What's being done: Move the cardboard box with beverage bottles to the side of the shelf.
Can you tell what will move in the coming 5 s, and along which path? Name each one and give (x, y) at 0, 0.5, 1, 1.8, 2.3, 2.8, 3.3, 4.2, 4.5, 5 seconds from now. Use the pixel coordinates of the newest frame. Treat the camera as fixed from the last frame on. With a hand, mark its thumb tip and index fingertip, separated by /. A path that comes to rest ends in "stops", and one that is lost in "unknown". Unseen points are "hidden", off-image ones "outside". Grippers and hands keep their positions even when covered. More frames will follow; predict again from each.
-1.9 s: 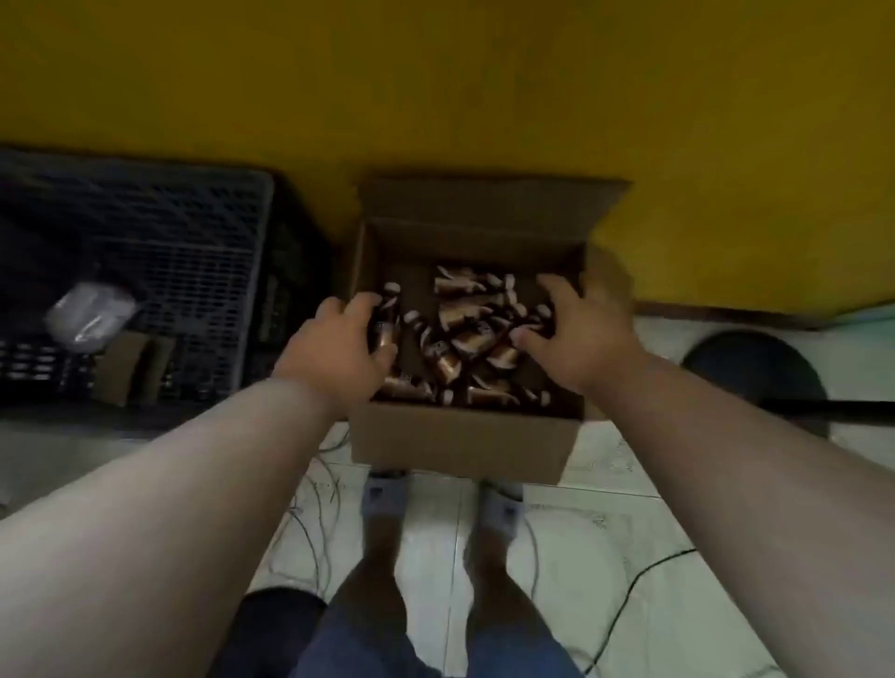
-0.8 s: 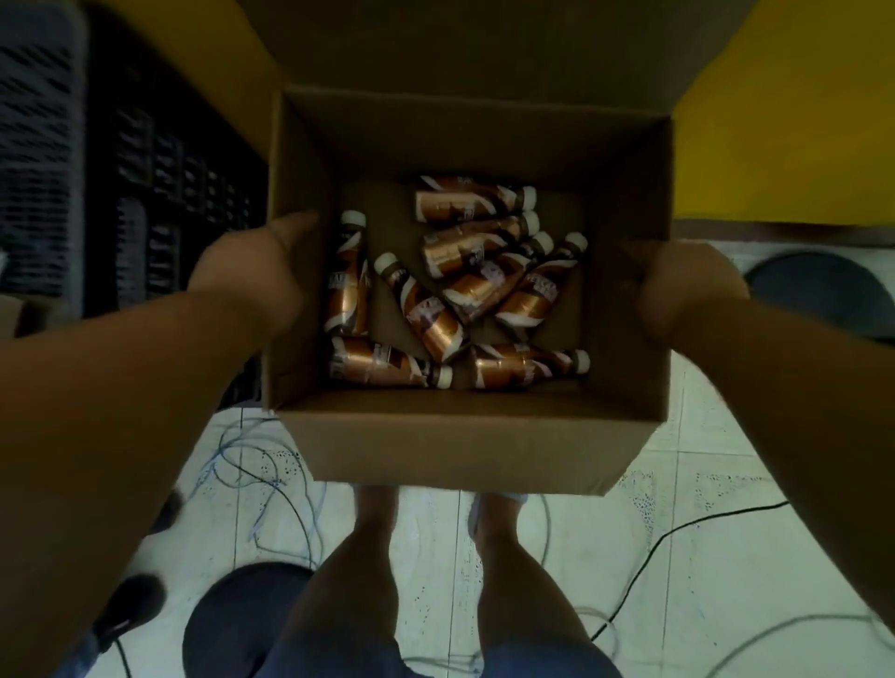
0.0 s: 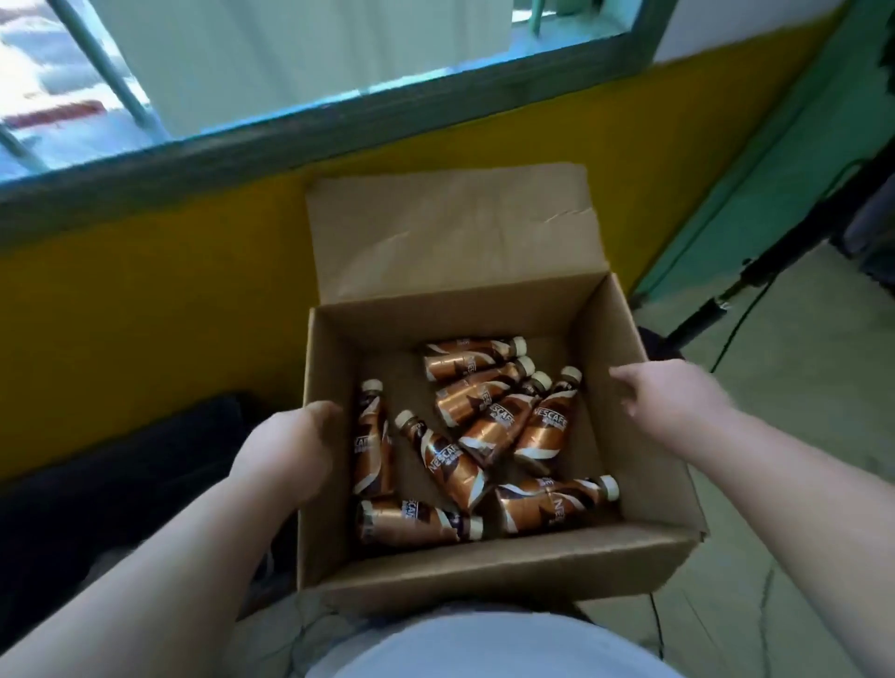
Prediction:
open cardboard box: (482, 419) (649, 560) outside outside outside hidden hidden hidden hidden hidden
brown Nescafe bottle: (372, 443) (538, 507) outside outside outside hidden hidden hidden hidden hidden
brown Nescafe bottle: (445, 461) (587, 574) outside outside outside hidden hidden hidden hidden hidden
brown Nescafe bottle: (471, 358) (696, 505) outside outside hidden hidden hidden hidden hidden hidden
brown Nescafe bottle: (481, 390) (678, 543) outside outside hidden hidden hidden hidden hidden hidden
brown Nescafe bottle: (502, 421) (688, 593) outside outside hidden hidden hidden hidden hidden hidden
brown Nescafe bottle: (548, 419) (711, 611) outside outside hidden hidden hidden hidden hidden hidden
brown Nescafe bottle: (415, 524) (523, 607) outside outside outside hidden hidden hidden hidden hidden
brown Nescafe bottle: (551, 503) outside outside outside outside hidden hidden hidden hidden hidden
left hand: (318, 440)/(336, 394) (485, 460)/(524, 428) outside outside outside unknown
right hand: (631, 397)/(609, 363) (850, 670)/(832, 612) outside outside unknown

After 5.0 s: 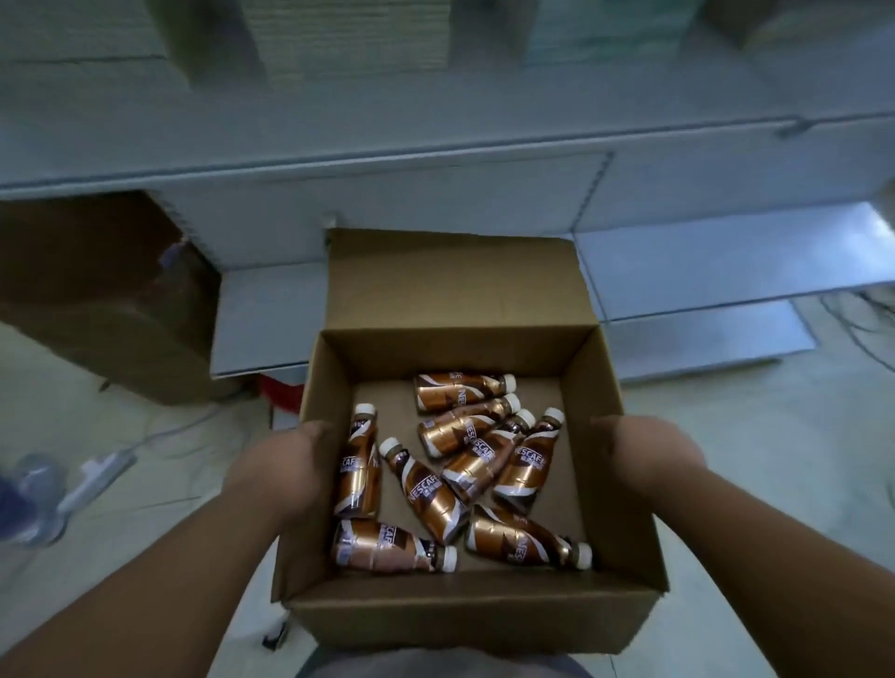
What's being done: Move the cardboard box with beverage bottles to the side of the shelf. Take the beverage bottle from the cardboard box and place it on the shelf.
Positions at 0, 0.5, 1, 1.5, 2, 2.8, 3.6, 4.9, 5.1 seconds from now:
open cardboard box: (468, 454) (640, 491) (561, 508) (512, 521) stops
brown Nescafe bottle: (359, 466) (517, 421) (514, 446) (490, 464) (508, 462) stops
brown Nescafe bottle: (424, 492) (587, 484) (536, 489) (495, 505) (491, 506) (502, 487) (336, 283) (369, 253) (364, 258)
brown Nescafe bottle: (461, 390) (652, 437) (591, 491) (542, 512) stops
brown Nescafe bottle: (466, 425) (641, 471) (571, 502) (525, 518) stops
brown Nescafe bottle: (487, 457) (657, 509) (566, 520) (515, 533) (503, 530) stops
brown Nescafe bottle: (529, 460) (700, 551) (579, 554) (520, 561) (514, 562) (529, 537) (372, 297) (381, 239) (380, 234)
brown Nescafe bottle: (390, 549) (512, 500) (486, 482) (460, 492) (463, 499) stops
brown Nescafe bottle: (524, 540) (638, 588) (531, 558) (486, 560) (485, 553) stops
left hand: (315, 458)/(330, 412) (526, 398)/(552, 372) (521, 427)/(546, 421) (489, 451)/(509, 449) (495, 482)/(505, 475) (521, 483)/(511, 484) (346, 271)/(346, 267) (366, 223)/(363, 206) (359, 228)/(356, 209)
right hand: (617, 440)/(596, 422) (780, 581)/(771, 563) (606, 599)/(621, 586) (537, 599)/(552, 590) (518, 554)/(525, 566) (524, 519)/(538, 534) (378, 281)/(382, 280) (376, 229)/(390, 220) (370, 233)/(389, 204)

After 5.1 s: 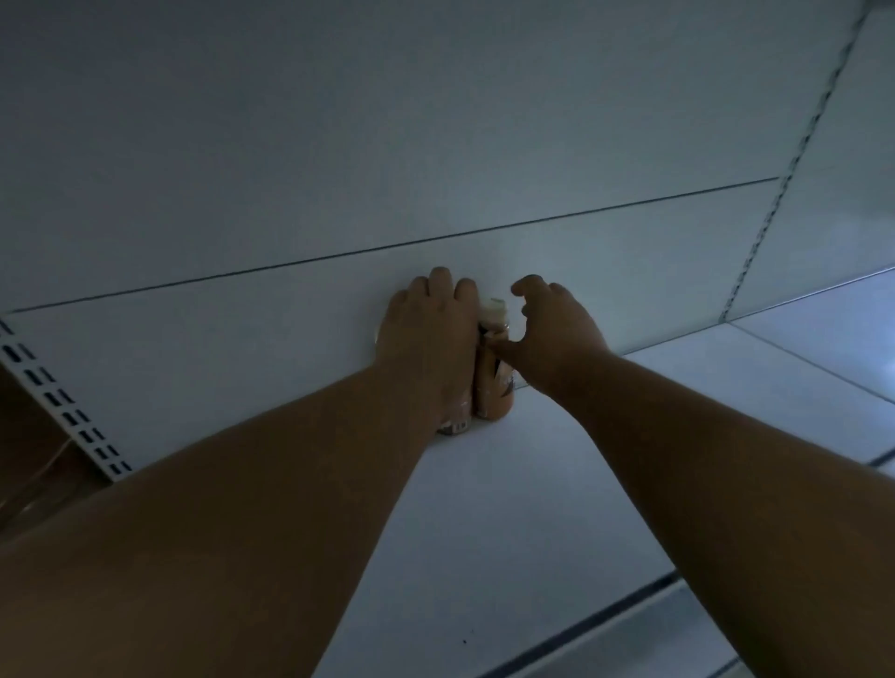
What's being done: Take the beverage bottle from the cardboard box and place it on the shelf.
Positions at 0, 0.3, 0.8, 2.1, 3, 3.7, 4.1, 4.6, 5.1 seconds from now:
brown Nescafe bottle: (456, 412) (440, 361) stops
brown Nescafe bottle: outside outside outside outside (608, 538) (566, 383) (549, 385) (549, 388) (530, 338)
brown Nescafe bottle: outside outside outside outside (781, 537) (631, 359) (584, 333) (574, 338) (574, 338)
left hand: (471, 331)/(461, 297) (521, 404)/(512, 362) outside outside (675, 542)/(667, 501) (576, 374)/(568, 327) (565, 337)/(562, 301) (561, 329)/(557, 291) (682, 474)/(690, 417)
right hand: (488, 342)/(512, 286) (604, 384)/(627, 303) outside outside (785, 453)/(827, 420) (614, 326)/(645, 292) (576, 304)/(590, 281) (591, 312)/(600, 271) (790, 395)/(811, 318)

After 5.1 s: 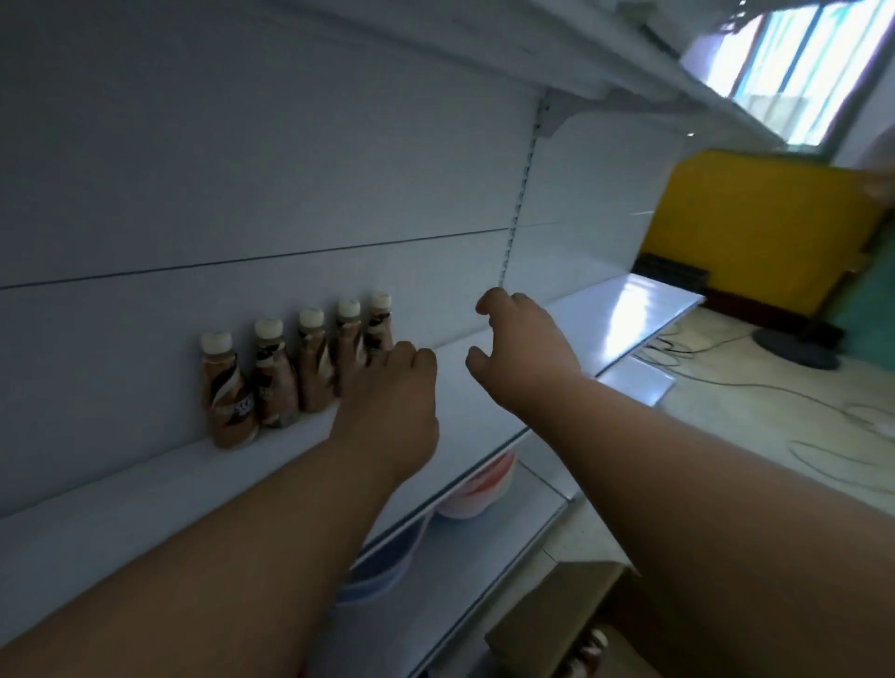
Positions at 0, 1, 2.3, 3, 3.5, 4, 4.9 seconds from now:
brown Nescafe bottle: (587, 657) (587, 657) (439, 548) (390, 425) (423, 340) (418, 357) (419, 332)
brown Nescafe bottle: outside outside (561, 571) (462, 422) (453, 340) (435, 322) (442, 326)
left hand: (425, 399)/(429, 367) outside/(645, 674) (489, 521)/(476, 523) (412, 400)/(383, 377) (429, 323)/(416, 313) (419, 308)/(410, 291) (578, 514)/(574, 500)
right hand: (470, 346)/(479, 306) outside (535, 500)/(521, 448) (448, 382)/(462, 370) (442, 322)/(455, 313) (427, 310)/(437, 295) (609, 442)/(617, 395)

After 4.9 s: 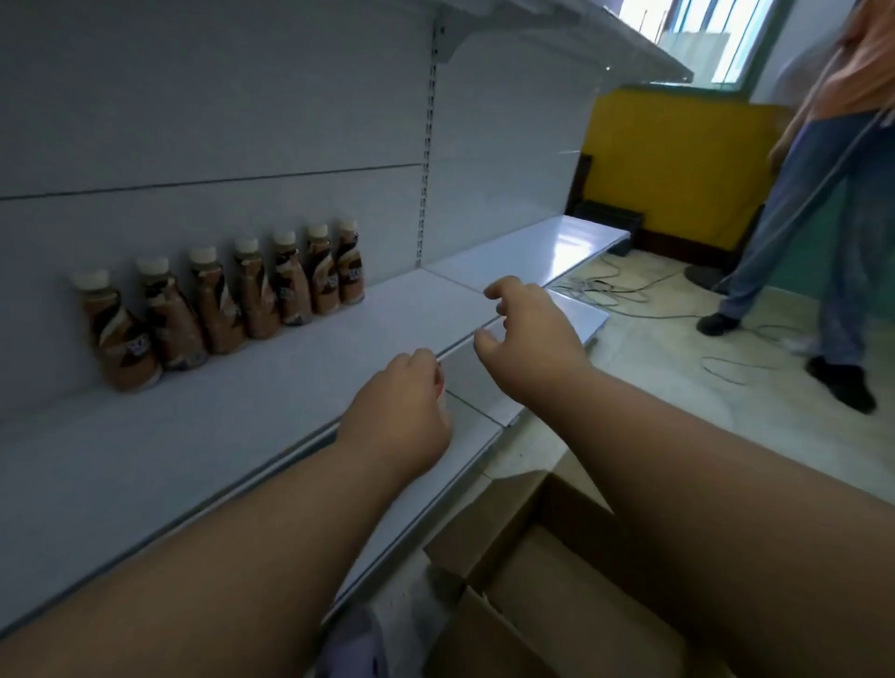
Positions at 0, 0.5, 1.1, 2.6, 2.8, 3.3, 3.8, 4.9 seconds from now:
brown Nescafe bottle: (535, 652) (535, 652) (542, 661) (267, 372) (336, 303) (383, 254) (379, 254) (356, 227)
brown Nescafe bottle: outside outside outside (341, 346) (384, 300) (408, 254) (394, 249) (379, 227)
left hand: (447, 394)/(443, 381) (596, 585)/(601, 568) (544, 677)/(543, 658) (280, 292)/(280, 305) (348, 259)/(340, 259) (390, 223)/(384, 215) (381, 217)/(376, 213) (142, 267)/(139, 246)
right hand: (475, 328)/(485, 287) (625, 535)/(630, 499) outside (309, 290)/(324, 292) (365, 253)/(376, 256) (398, 220)/(414, 217) (385, 217)/(394, 218) (205, 265)/(202, 250)

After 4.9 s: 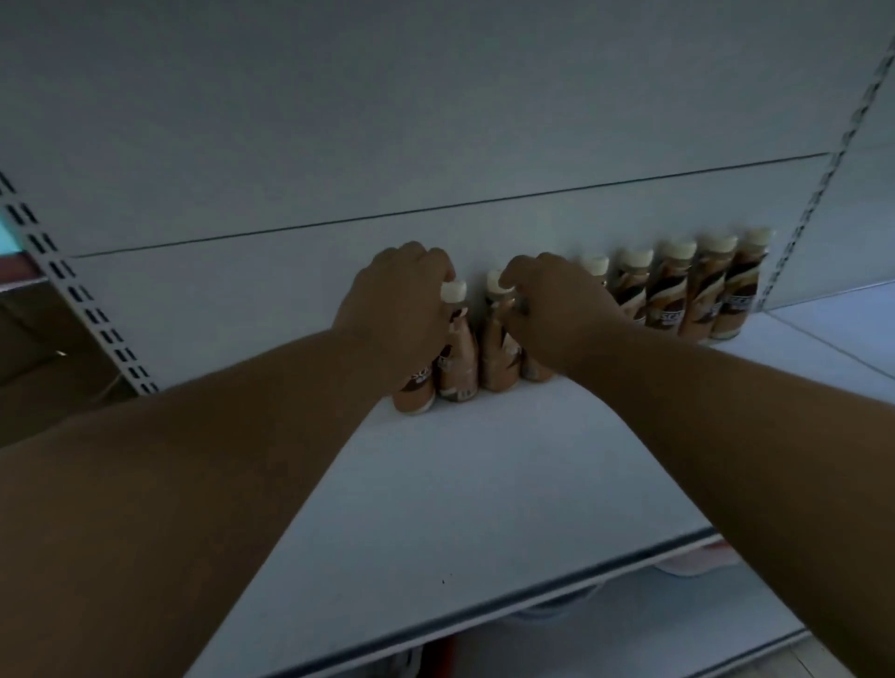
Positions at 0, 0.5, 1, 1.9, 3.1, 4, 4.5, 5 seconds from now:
brown Nescafe bottle: (457, 350) (459, 351) (454, 355) (456, 350) (479, 374) stops
brown Nescafe bottle: (538, 363) (538, 363) (538, 363) (538, 363) (540, 336) (536, 343) (543, 344) (552, 343)
brown Nescafe bottle: (593, 277) (593, 277) (593, 277) (593, 277) (586, 322) (584, 321) (585, 320) (594, 324)
brown Nescafe bottle: (501, 340) (500, 337) (498, 339) (497, 337) (513, 356) stops
left hand: (443, 303)/(446, 277) (457, 298)/(470, 283) (460, 301)/(460, 276) (466, 298)/(455, 285) (566, 272)/(545, 259) (551, 282)/(549, 271) (554, 282)/(560, 264) (613, 271)/(594, 243)
right hand: (505, 307)/(504, 285) (504, 280)/(497, 264) (480, 284)/(493, 268) (487, 288)/(494, 274) (578, 274)/(577, 256) (577, 273)/(573, 249) (582, 269)/(571, 251) (626, 245)/(624, 221)

